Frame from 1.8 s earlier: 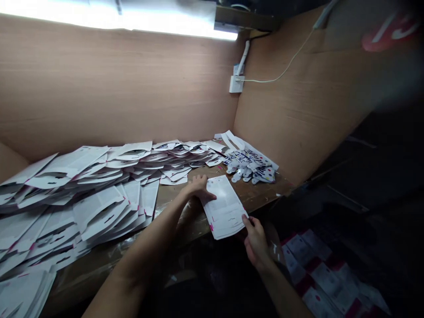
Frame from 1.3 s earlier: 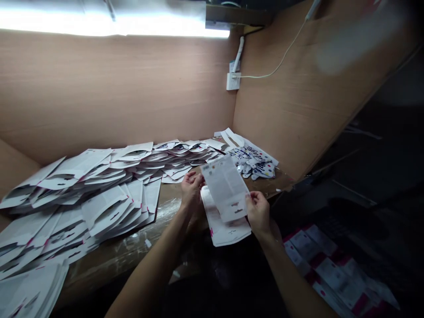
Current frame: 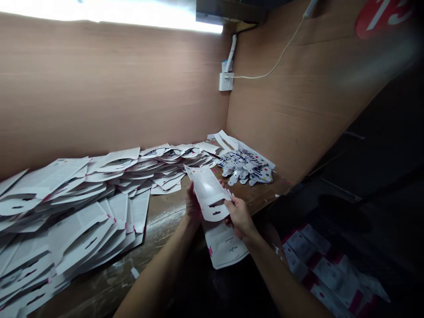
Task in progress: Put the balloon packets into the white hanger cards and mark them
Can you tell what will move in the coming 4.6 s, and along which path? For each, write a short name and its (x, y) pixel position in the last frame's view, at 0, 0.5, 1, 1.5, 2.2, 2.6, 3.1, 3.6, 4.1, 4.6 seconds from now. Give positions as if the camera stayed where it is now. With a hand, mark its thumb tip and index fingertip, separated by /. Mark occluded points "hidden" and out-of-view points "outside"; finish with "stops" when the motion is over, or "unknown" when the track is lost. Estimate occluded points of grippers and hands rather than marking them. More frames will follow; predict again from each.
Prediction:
white hanger card: (209, 193) (203, 190) (207, 186) (210, 188) (201, 190) (192, 187) (186, 188) (189, 186) (189, 188) (184, 142)
polka-dot foil balloon packet: hidden hidden hidden hidden (254, 165) (213, 205) (199, 215) (198, 214) (201, 200) hidden
left hand: (193, 180)/(216, 178) (189, 180)/(210, 176) (198, 179)/(211, 178) (201, 179)/(209, 179) (185, 177)/(204, 172) (177, 180)/(196, 173) (171, 181)/(192, 173) (174, 181)/(194, 174) (178, 185)/(195, 177) (203, 181)/(197, 176)
right hand: (223, 199)/(223, 204) (219, 195)/(212, 191) (218, 188)/(215, 180) (218, 189)/(215, 183) (262, 160)/(254, 156) (227, 217)/(212, 202) (211, 220)/(194, 206) (206, 210)/(197, 202) (192, 223)/(187, 211) (190, 150)/(193, 156)

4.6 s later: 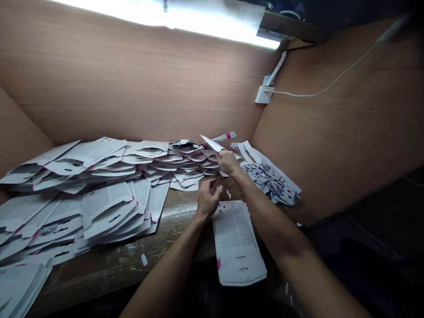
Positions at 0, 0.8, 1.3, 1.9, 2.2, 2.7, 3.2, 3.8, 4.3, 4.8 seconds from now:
white hanger card: (238, 242) (228, 201) (220, 197) (217, 193) (216, 195) (216, 192) (215, 193) (212, 148) (207, 147) (207, 147)
white hanger card: hidden (240, 253) (240, 253) (240, 253) (240, 253) (240, 253) (240, 253) (240, 253) (241, 239) (231, 201)
polka-dot foil balloon packet: hidden hidden hidden (279, 204) (276, 224) (237, 218) (226, 214) hidden hidden hidden
left hand: (225, 187)/(219, 180) (207, 178)/(203, 177) (204, 182)/(231, 185) (202, 178)/(225, 179) (203, 179)/(226, 182) (206, 181)/(227, 184) (203, 181)/(227, 184) (210, 180)/(217, 186) (235, 211)/(231, 202) unknown
right hand: (217, 154)/(218, 159) (242, 203)/(241, 194) (233, 210)/(230, 215) (275, 231)/(278, 210) (298, 243)/(282, 231) (254, 235)/(237, 223) (236, 226)/(229, 212) (223, 170)/(221, 169) (258, 255)/(264, 243) (250, 219)/(249, 211)

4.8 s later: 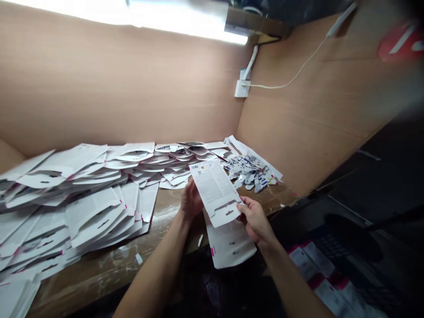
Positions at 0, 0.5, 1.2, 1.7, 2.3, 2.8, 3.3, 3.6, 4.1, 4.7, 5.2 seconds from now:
white hanger card: (216, 191) (206, 190) (205, 189) (206, 189) (204, 188) (198, 184) (199, 186) (200, 186) (212, 168) (183, 143) (183, 143)
white hanger card: (231, 242) (231, 242) (231, 242) (231, 242) (231, 242) (231, 242) (231, 242) (231, 242) (231, 242) (231, 242) (227, 229)
polka-dot foil balloon packet: hidden hidden (263, 178) (258, 199) (264, 194) (218, 205) (208, 201) (207, 199) hidden hidden hidden
right hand: (235, 205)/(234, 199) (218, 204)/(214, 201) (257, 179)/(261, 174) (267, 218)/(259, 208) (273, 198)/(273, 200) (224, 219)/(214, 217) (210, 216)/(195, 204) (215, 207)/(205, 199) (210, 191)/(212, 193) (236, 259)/(223, 225) (246, 234)/(247, 215)

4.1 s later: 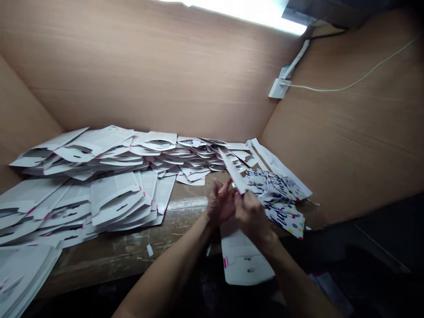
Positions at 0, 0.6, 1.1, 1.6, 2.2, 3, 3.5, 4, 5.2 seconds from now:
white hanger card: (233, 170) (207, 138) (207, 138) (207, 138) (207, 138) (207, 138) (207, 138) (207, 138) hidden
white hanger card: (244, 256) (244, 256) (243, 239) (235, 200) (224, 192) (226, 193) (226, 194) (222, 192) (204, 134)
polka-dot foil balloon packet: hidden hidden hidden hidden hidden (284, 183) (284, 183) (300, 179) hidden
left hand: (215, 177)/(235, 178) (209, 172)/(220, 174) (243, 207)/(237, 200) unknown
right hand: (231, 195)/(232, 197) (250, 276)/(240, 235) (262, 249)/(265, 228) (251, 213)/(247, 208) (247, 207)/(241, 216) (239, 204)/(234, 194) (291, 193)/(289, 182) (308, 194)/(305, 193) (217, 151)/(218, 149)

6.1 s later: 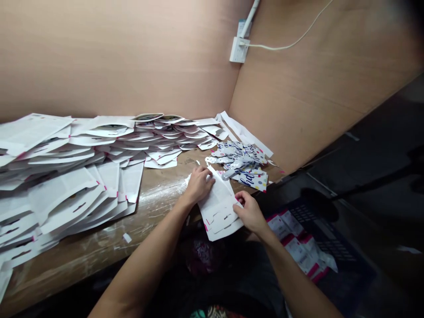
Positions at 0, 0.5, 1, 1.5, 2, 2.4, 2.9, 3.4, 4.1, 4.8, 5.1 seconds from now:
white hanger card: (219, 207) (220, 162) (196, 171) (196, 164) (195, 166) (177, 161) (168, 158) (178, 163) (152, 114) stops
polka-dot foil balloon packet: hidden hidden (246, 152) (246, 153) (260, 149) (238, 151) (191, 176) (185, 173) hidden hidden hidden
polka-dot foil balloon packet: hidden hidden hidden hidden (248, 156) (218, 180) (218, 180) (218, 180) (218, 180) (227, 188) (233, 177)
left hand: (217, 178)/(215, 176) (189, 155)/(184, 156) (172, 157)/(204, 155) (174, 153)/(199, 151) (173, 154)/(195, 152) (158, 153)/(175, 148) (150, 154)/(175, 147) (161, 156)/(188, 151) (194, 159)/(192, 159) (210, 170)/(210, 170) (205, 164)/(207, 164)
right hand: (236, 205)/(234, 199) (236, 171)/(240, 168) (212, 184)/(211, 177) (244, 163)/(243, 155) (262, 156)/(261, 157) (241, 159)/(238, 160) (205, 186)/(196, 181) (188, 189)/(181, 178) (183, 149)/(186, 139) (238, 181)/(239, 181) (250, 175)/(250, 172)

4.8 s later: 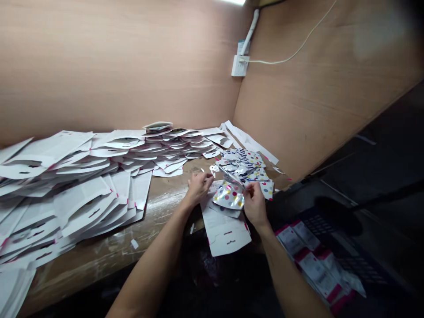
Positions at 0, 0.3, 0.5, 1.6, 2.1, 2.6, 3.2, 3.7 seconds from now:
white hanger card: (225, 230) (225, 230) (225, 230) (212, 204) (211, 231) (183, 229) (174, 214) (168, 204)
polka-dot foil balloon packet: (229, 196) (234, 185) (259, 174) (263, 237) (225, 206) (242, 239) (221, 233) (201, 231)
left hand: (213, 179)/(214, 179) (208, 173)/(211, 172) (211, 197)/(204, 183) (203, 208)/(193, 196) (193, 218)/(202, 215) (151, 228)/(203, 206) (166, 230)/(201, 198) (170, 241)/(200, 222)
right hand: (241, 190)/(242, 189) (253, 183)/(253, 181) (276, 181)/(275, 178) (269, 229)/(271, 223) (232, 201)/(232, 196) (252, 216)/(245, 211) (237, 221)/(228, 222) (222, 217)/(214, 212)

